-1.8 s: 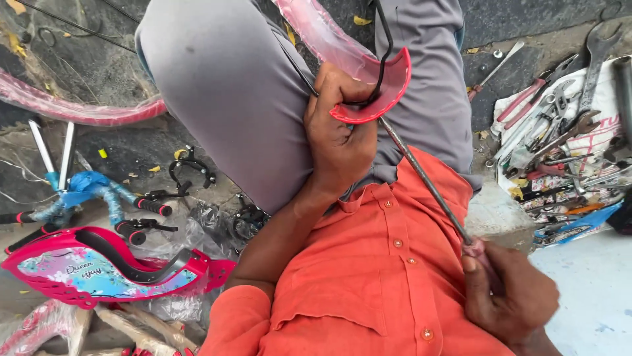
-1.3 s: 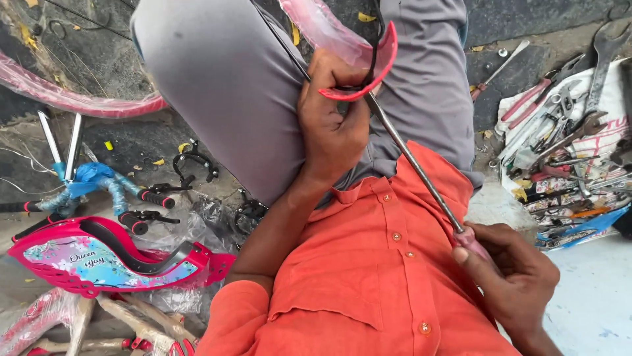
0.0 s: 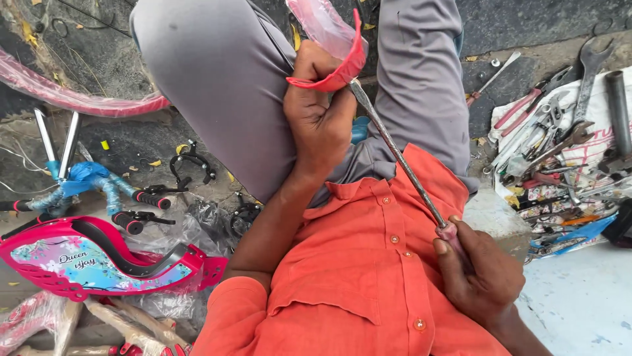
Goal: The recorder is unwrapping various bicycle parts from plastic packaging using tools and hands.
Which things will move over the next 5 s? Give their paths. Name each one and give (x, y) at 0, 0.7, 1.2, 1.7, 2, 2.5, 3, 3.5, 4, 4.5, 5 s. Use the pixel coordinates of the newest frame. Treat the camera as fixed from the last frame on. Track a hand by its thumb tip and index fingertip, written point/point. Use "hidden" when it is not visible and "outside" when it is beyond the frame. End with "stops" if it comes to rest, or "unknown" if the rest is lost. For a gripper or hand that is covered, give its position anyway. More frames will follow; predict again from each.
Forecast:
long screwdriver with pink handle: (420, 188) (417, 188) (416, 190) (407, 181) (411, 179) (409, 185) (407, 185) (483, 111) hidden hidden hidden
red mudguard with black wire stays: (328, 32) (331, 38) (331, 40) (318, 44) (321, 47) (318, 50) (319, 51) outside (448, 27) (538, 47) (534, 37)
left hand: (347, 86)/(341, 85) (346, 80)/(339, 90) (343, 78)/(335, 90) (334, 78)/(327, 69) (340, 77)/(332, 74) (337, 77)/(331, 76) (332, 76)/(326, 66) (368, 106)/(352, 97) (398, 186)/(399, 166) (433, 168)/(408, 96) (430, 166)/(393, 107)
right hand: (440, 237)/(454, 219) (470, 248)/(440, 236) (445, 251)/(452, 232) (446, 249)/(441, 227) (447, 245)/(454, 220) (442, 244)/(457, 224) (457, 248)/(442, 235) (491, 137)/(480, 137) (453, 11)/outside (531, 26)/(519, 13) (518, 32)/(508, 17)

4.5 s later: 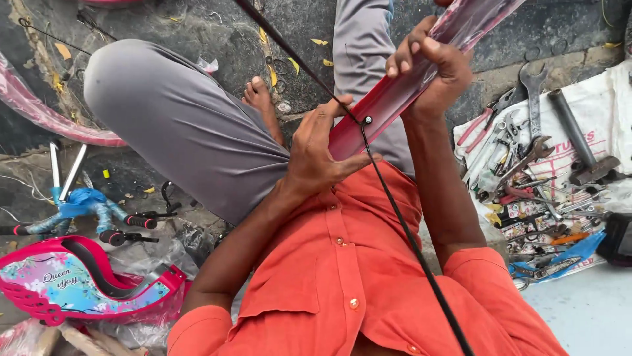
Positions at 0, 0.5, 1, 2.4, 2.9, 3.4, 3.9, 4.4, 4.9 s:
red mudguard with black wire stays: (439, 54) (436, 49) outside hidden hidden (443, 53) outside (91, 84) (158, 156)
plastic-wrapped pinkish-red mudguard: (35, 109) (35, 109) (35, 109) (90, 135) outside outside outside (66, 125) (112, 158)
left hand: (378, 158)/(347, 96) (377, 158)/(343, 110) (280, 123)/(222, 79) (129, 116)/(130, 133) outside outside outside (125, 93)/(87, 49) (164, 155)/(162, 145)
right hand: (435, 41)/(426, 34) (427, 47)/(420, 37) (386, 13)/outside unknown

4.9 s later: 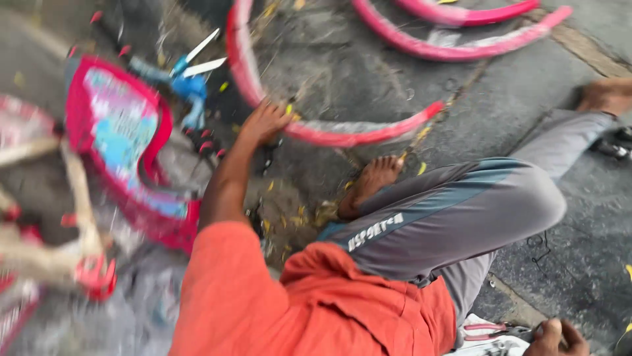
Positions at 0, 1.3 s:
red mudguard with black wire stays: (291, 129) (316, 152)
plastic-wrapped pinkish-red mudguard: (259, 99) (251, 82)
left hand: (278, 127)/(284, 120) outside
right hand: (551, 312)/(560, 310) (538, 271)/(543, 267)

